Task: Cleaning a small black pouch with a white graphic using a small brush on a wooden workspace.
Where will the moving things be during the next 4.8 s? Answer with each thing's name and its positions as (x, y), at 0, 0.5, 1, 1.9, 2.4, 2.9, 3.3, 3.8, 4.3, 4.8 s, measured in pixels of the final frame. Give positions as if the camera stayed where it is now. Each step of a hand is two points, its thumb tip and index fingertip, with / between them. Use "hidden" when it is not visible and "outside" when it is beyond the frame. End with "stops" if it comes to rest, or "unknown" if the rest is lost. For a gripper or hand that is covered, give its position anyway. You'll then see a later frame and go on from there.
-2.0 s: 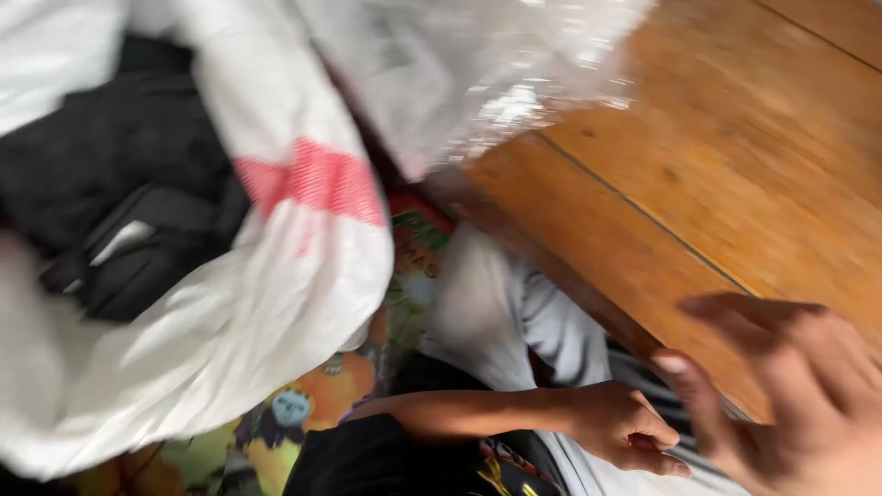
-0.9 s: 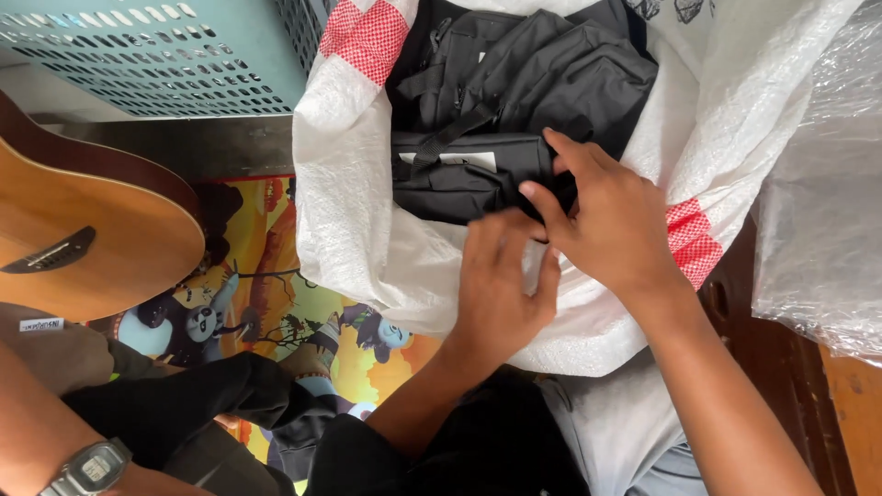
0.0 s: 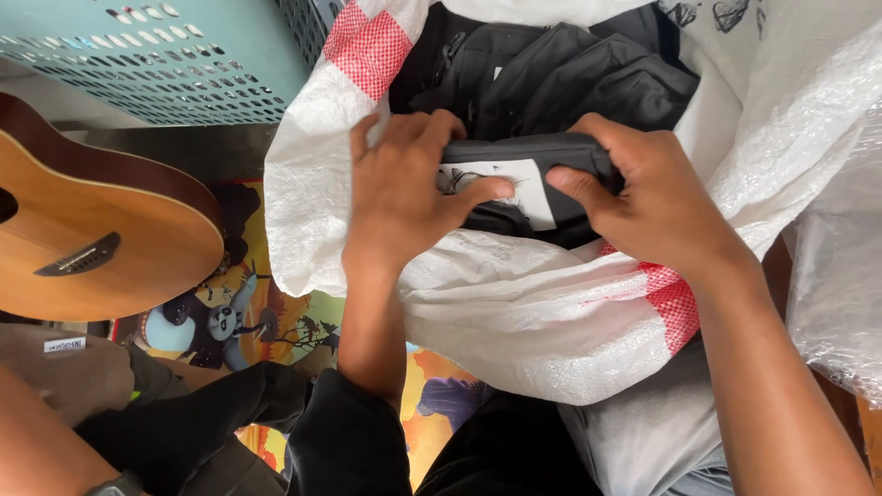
black pouch with white graphic: (503, 190) (643, 96) outside outside outside outside outside outside outside outside
left hand: (519, 187)/(455, 152) (553, 146)/(506, 91) outside outside outside outside outside outside outside outside
right hand: (556, 171)/(573, 179) (860, 50)/outside outside outside outside outside outside outside outside outside

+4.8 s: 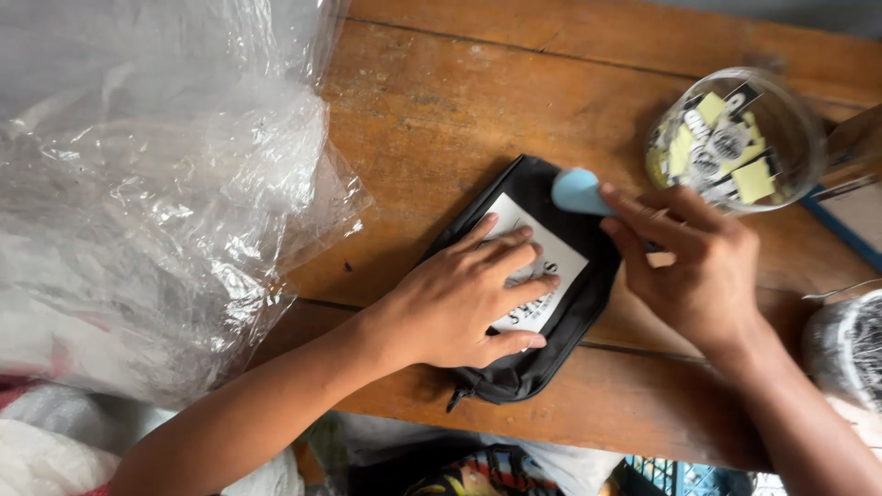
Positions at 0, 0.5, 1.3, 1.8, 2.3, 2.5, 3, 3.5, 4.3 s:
small light blue brush: (587, 196) (578, 211) (593, 194) (564, 196) (537, 203) (564, 158) (579, 178) (613, 282) (629, 307)
right hand: (612, 219)/(607, 191) (606, 232)/(594, 211) (617, 216)/(610, 191) (587, 199)/(581, 186) (559, 206)/(555, 196) (583, 162)/(582, 152) (601, 180)/(601, 172) (633, 298)/(636, 286) (653, 341)/(655, 306)

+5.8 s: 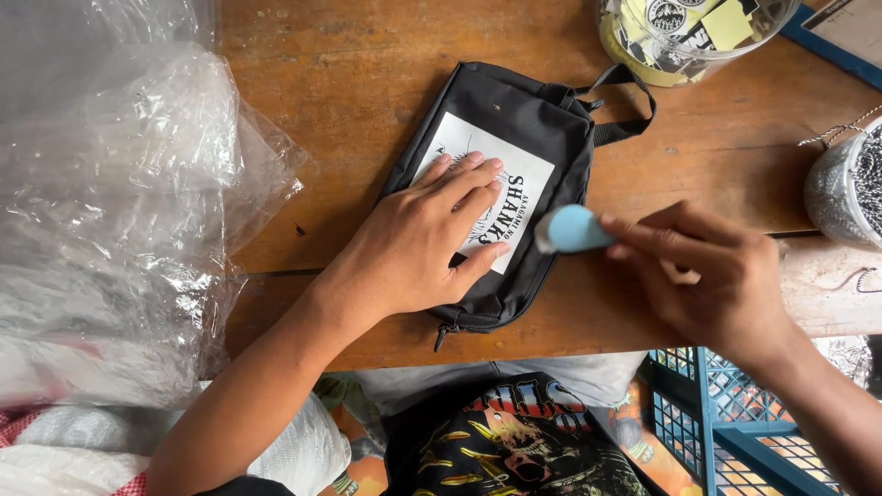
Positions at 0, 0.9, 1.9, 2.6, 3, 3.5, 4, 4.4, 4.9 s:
small light blue brush: (583, 230) (525, 78) (527, 90) (541, 86) (520, 109) (519, 82) (523, 63) (529, 59) (523, 96)
left hand: (503, 246)/(499, 190) (501, 256)/(486, 199) (497, 254)/(486, 201) (496, 254)/(482, 202) (496, 256)/(484, 198) stops
right hand: (618, 247)/(608, 224) (556, 79)/(540, 60) (518, 100)/(534, 65) (524, 93)/(546, 55) (495, 127)/(522, 73) (504, 101)/(525, 57) (526, 75)/(529, 34) (508, 102)/(536, 38) (505, 104)/(513, 75)

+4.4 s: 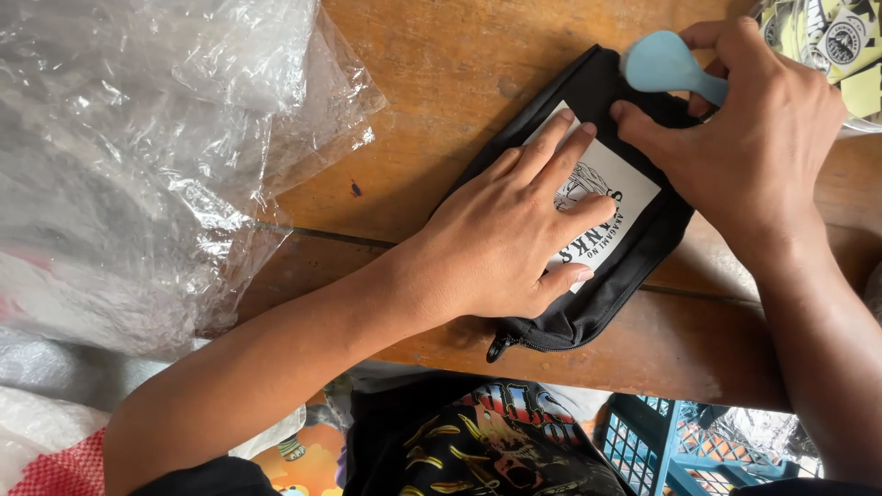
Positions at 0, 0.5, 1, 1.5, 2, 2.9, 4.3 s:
small light blue brush: (670, 68) (649, 107) (656, 105) (650, 108) (653, 105) (671, 90) (669, 85)
right hand: (624, 107)/(688, 47) (627, 110)/(645, 80) (619, 102)/(663, 81) (613, 100)/(662, 110) (622, 99)/(666, 71) (637, 80)/(677, 64) (625, 104)/(663, 83)

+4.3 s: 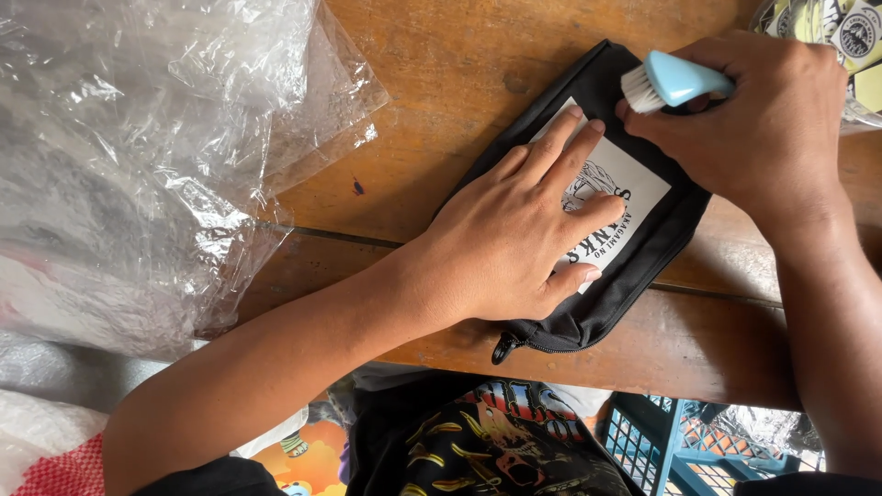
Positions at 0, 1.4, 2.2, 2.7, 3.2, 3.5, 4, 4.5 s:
small light blue brush: (677, 80) (652, 168) (662, 181) (661, 179) (659, 176) (672, 171) (677, 135) (677, 107)
left hand: (587, 271)/(597, 211) (587, 277)/(616, 199) (585, 272)/(609, 201) (589, 274)/(609, 202) (589, 273)/(614, 198) (591, 276)/(607, 209) stops
right hand: (631, 100)/(670, 78) (676, 146)/(620, 80) (656, 100)/(648, 83) (654, 112)/(652, 88) (654, 119)/(652, 92) (665, 112)/(665, 74) (643, 119)/(683, 57) (630, 121)/(670, 60)

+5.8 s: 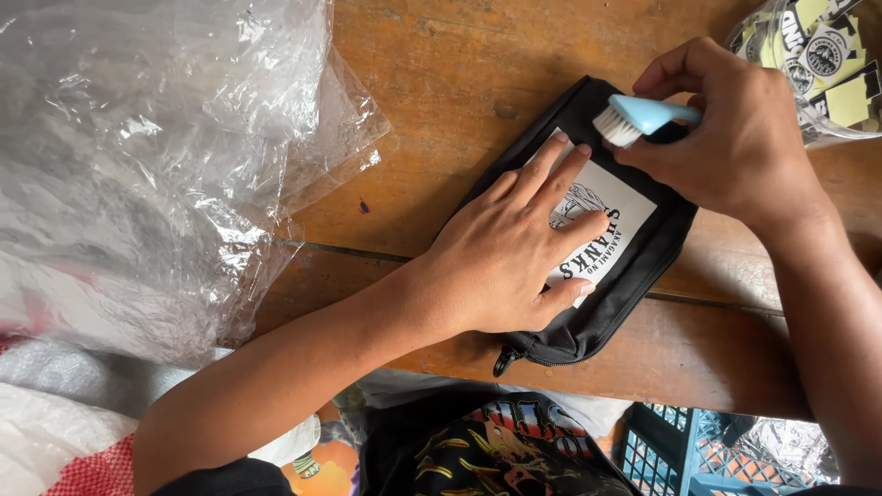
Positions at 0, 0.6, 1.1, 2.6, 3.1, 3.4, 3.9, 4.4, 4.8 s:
black pouch with white graphic: (582, 222) (583, 223) (583, 224) (542, 261) (539, 251) stops
small light blue brush: (645, 116) (637, 142) (633, 144) (623, 129) (606, 147) (611, 144) (612, 146) (610, 150) (618, 150)
left hand: (581, 283)/(591, 222) (587, 287)/(592, 226) (587, 286)/(590, 225) (565, 190)/(566, 146) (546, 202)/(538, 169) stops
right hand: (629, 151)/(646, 92) (655, 142)/(652, 122) (637, 147)/(649, 120) (601, 185)/(606, 89) (604, 173)/(598, 112) (592, 167)/(605, 119) (609, 172)/(611, 115) (622, 173)/(614, 116) (607, 178)/(609, 121)

